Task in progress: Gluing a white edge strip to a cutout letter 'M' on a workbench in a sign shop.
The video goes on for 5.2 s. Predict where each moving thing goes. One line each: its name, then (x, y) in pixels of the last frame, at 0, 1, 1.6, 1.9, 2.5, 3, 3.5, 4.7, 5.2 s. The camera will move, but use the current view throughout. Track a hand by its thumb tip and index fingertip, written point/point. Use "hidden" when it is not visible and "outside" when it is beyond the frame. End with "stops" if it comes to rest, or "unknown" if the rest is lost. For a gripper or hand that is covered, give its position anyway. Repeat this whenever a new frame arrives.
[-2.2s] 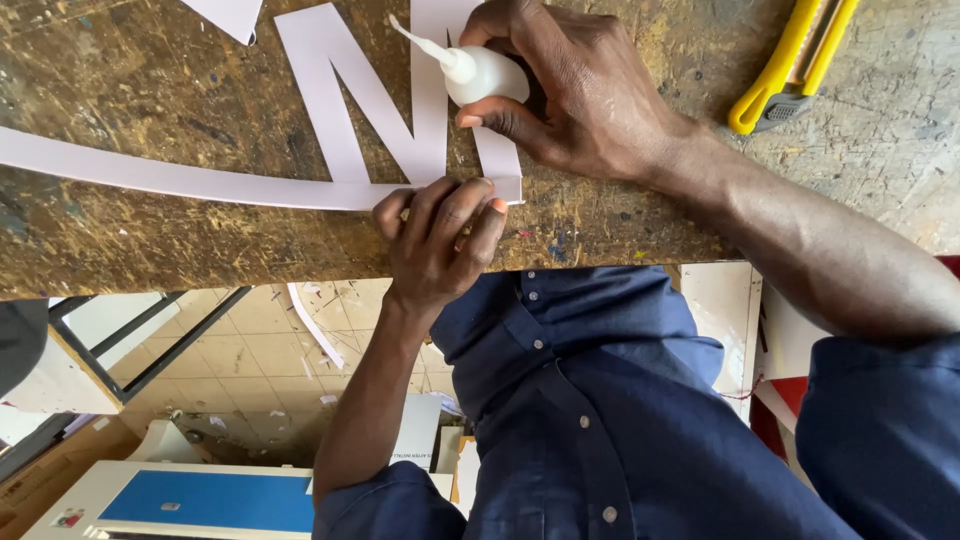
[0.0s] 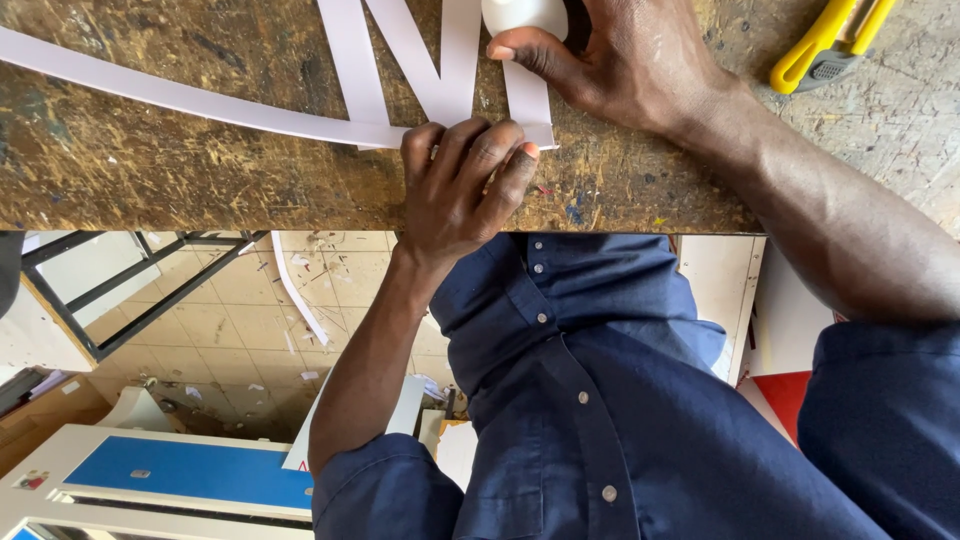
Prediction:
white glue bottle: hidden (523, 20) (526, 17) (518, 24) outside outside outside outside hidden
long white edge strip: (195, 100) (203, 108) (187, 109) (192, 109) (181, 81) (181, 51) (184, 50) (192, 45) (153, 81)

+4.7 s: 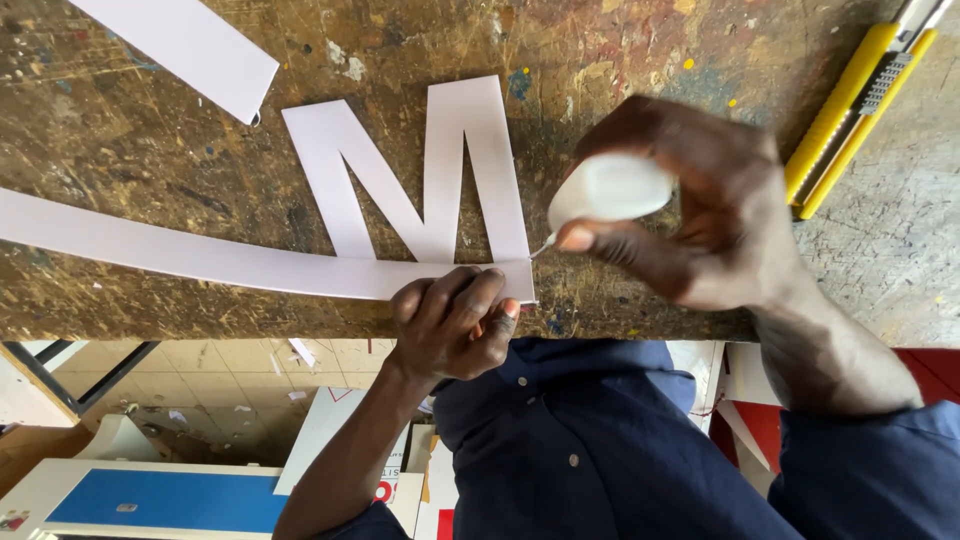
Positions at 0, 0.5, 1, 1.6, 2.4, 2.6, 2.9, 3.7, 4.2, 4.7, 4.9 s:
white glue bottle: (609, 191) hidden hidden hidden outside stops
long white edge strip: (187, 253) (152, 300) (94, 313) (57, 318) outside (1, 329) (34, 302) (13, 338) (8, 328) (42, 318) (45, 310)
left hand: (506, 299)/(509, 307) (503, 277)/(507, 304) (495, 262)/(495, 291) (499, 283)/(496, 302) (499, 286)/(495, 303) (500, 288)/(495, 304) (496, 283)/(501, 296) (500, 282)/(495, 301) (494, 280)/(499, 297) (493, 274)/(504, 290) (493, 271)/(507, 283)

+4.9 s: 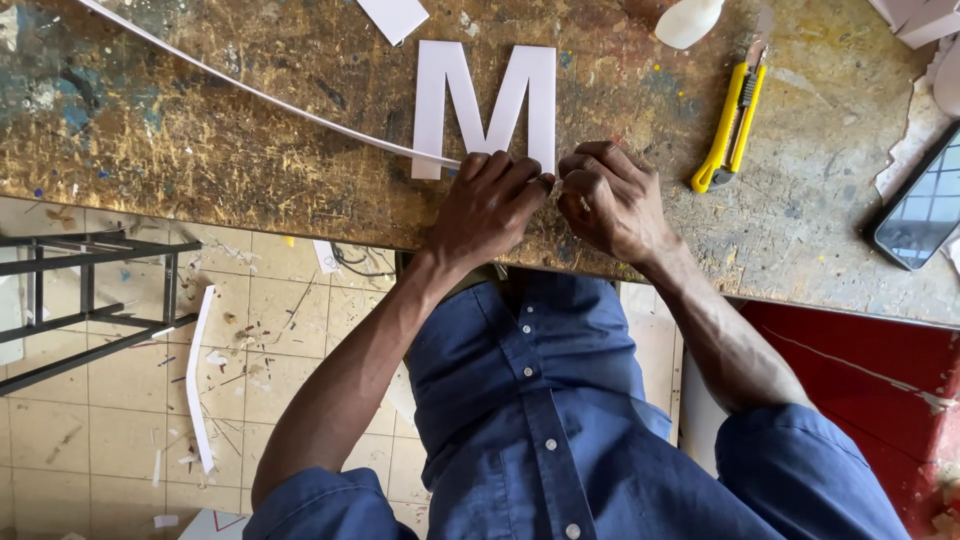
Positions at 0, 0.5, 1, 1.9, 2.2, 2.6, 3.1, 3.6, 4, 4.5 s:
long white edge strip: (228, 79) (210, 73) (195, 54) (122, 43) (131, 37) (164, 57) (146, 52) (146, 111) (110, 174) (135, 175)
left hand: (529, 190)/(542, 191) (535, 185)/(541, 187) (534, 188)/(539, 190) (532, 189)/(537, 191) (518, 193)/(544, 180) (528, 185)/(548, 175) (534, 184)/(555, 179) (540, 197)/(543, 192) (533, 194)/(531, 183) (528, 215)/(522, 194)
right hand: (575, 175)/(567, 190) (610, 147)/(618, 138) (601, 161)/(607, 151) (599, 160)/(599, 150) (603, 162)/(600, 154) (551, 134)/(557, 99) (398, 186)/(364, 129) (392, 195)/(338, 173) (355, 256)/(294, 202) (233, 157)/(167, 145)

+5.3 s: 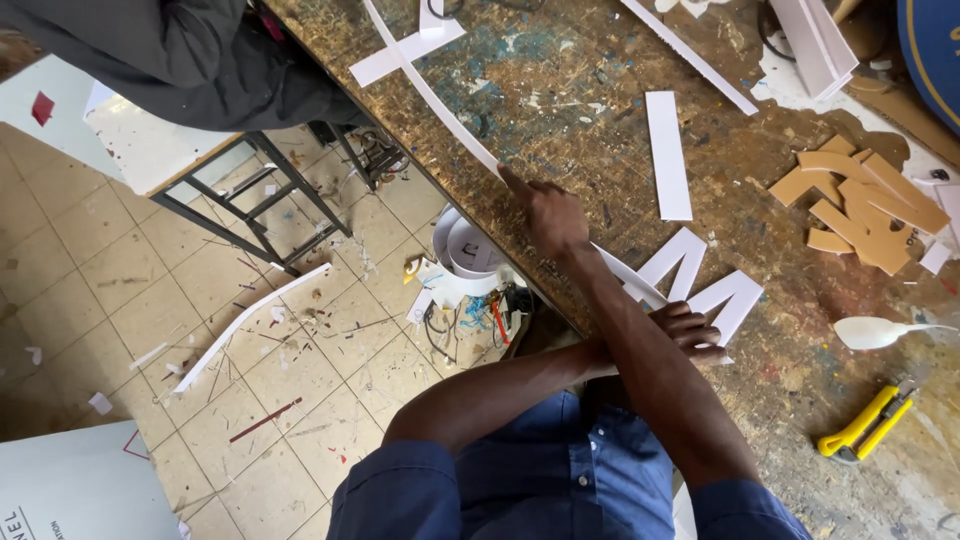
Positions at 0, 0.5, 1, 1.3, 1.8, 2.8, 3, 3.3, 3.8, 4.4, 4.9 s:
long white edge strip: (483, 156) (490, 151) (495, 155) (530, 172) (552, 176) (568, 176) (570, 177) (568, 177) (580, 176) (591, 181) (600, 186)
left hand: (673, 335)/(677, 329) (675, 324)/(687, 330) (689, 347)/(714, 356) (687, 345)/(715, 353) (698, 351)/(707, 355) (705, 351)/(709, 356) (710, 352)/(709, 355) (713, 354)/(708, 354) (714, 345)/(729, 351) (711, 350)/(719, 354) (713, 353)/(716, 354)
right hand: (533, 210)/(499, 171) (551, 243)/(547, 209) (773, 313)/(772, 302) (774, 321)/(774, 308) (772, 322)/(772, 309) (791, 361)/(794, 331) (787, 373)/(794, 342) (775, 375)/(785, 352) (736, 369)/(741, 359) (763, 390)/(769, 385) (756, 386)/(760, 382)

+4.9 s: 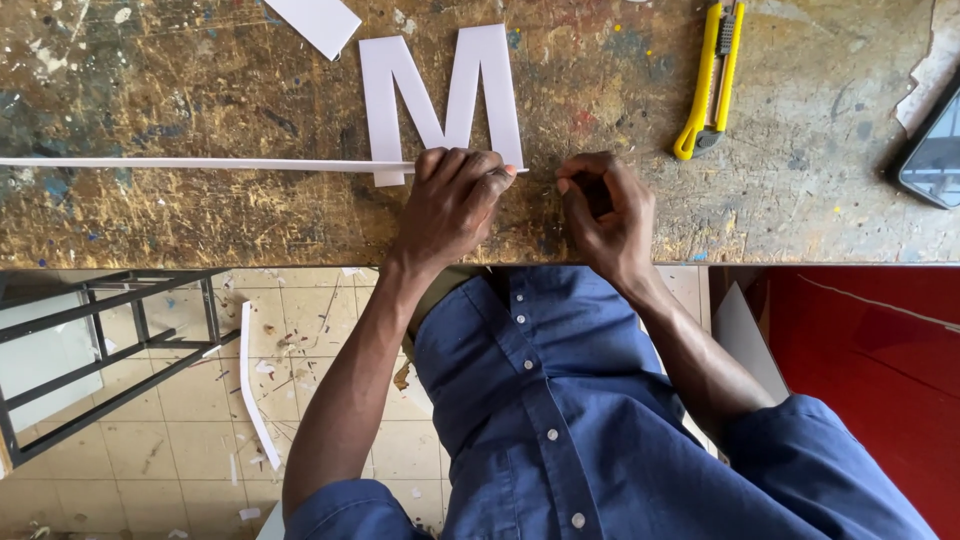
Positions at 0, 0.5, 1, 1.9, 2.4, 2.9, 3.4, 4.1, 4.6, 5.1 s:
long white edge strip: (180, 162) (174, 166) (148, 174) (174, 167) (187, 165) (179, 167) (160, 165) (79, 184) (117, 188) (135, 186)
left hand: (508, 178)/(505, 185) (510, 179)/(506, 185) (507, 179)/(505, 187) (504, 175)/(506, 172) (501, 173)/(507, 172) (493, 170)/(501, 173) (496, 169)/(503, 168) (493, 180)/(496, 185) stops
right hand: (565, 182)/(564, 176) (551, 184)/(551, 174) (541, 179)/(541, 169) (532, 168)/(524, 131) (543, 164)/(536, 153) (533, 171)/(534, 165) (563, 112)/(548, 112) (539, 144)/(526, 140) (531, 157)/(522, 149) (515, 176)/(514, 171)

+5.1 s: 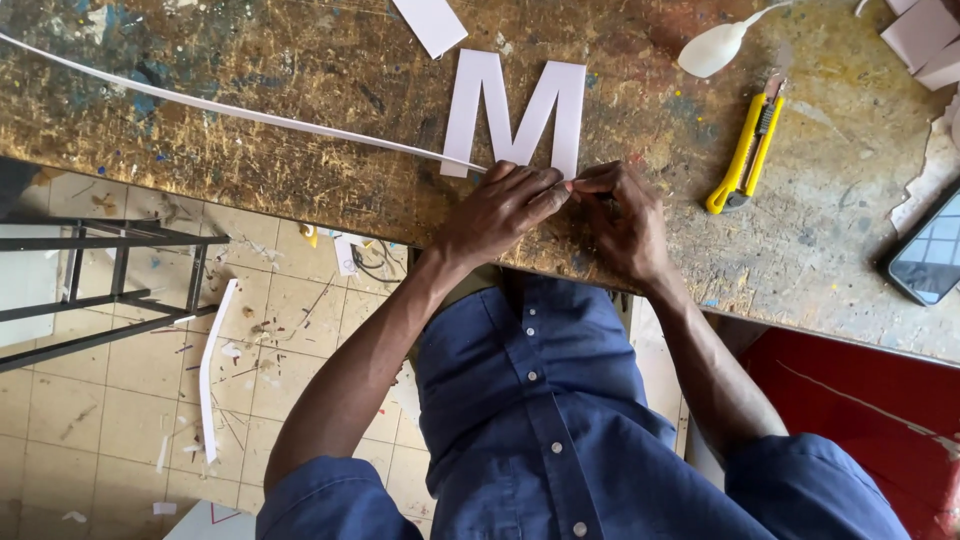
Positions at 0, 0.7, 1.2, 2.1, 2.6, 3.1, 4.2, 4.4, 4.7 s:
long white edge strip: (247, 114) (269, 108) (266, 117) (234, 106) (242, 113) (216, 75) (230, 76) (222, 93) (212, 112)
white cutout letter M: (513, 123) (513, 123) (513, 123) (513, 123) (513, 123) (542, 119) (537, 122) (534, 120) (550, 119)
short white rectangular piece: (429, 21) (429, 21) hidden hidden outside outside (608, 49) (611, 57) (652, 82)
left hand: (545, 194)/(567, 196) (535, 195)/(559, 190) (535, 194)/(556, 190) (541, 193)/(558, 187) (557, 202)/(563, 199) (525, 187)/(554, 179) (512, 174)/(536, 150) (512, 167)/(540, 140) (516, 158)/(542, 143)
right hand: (574, 192)/(575, 186) (575, 187)/(579, 186) (607, 174)/(597, 171) (618, 139)/(612, 132) (438, 65)/(435, 43) (566, 25)/outside (637, 132)/(646, 108) (638, 141)/(650, 110) (658, 167)/(675, 136)

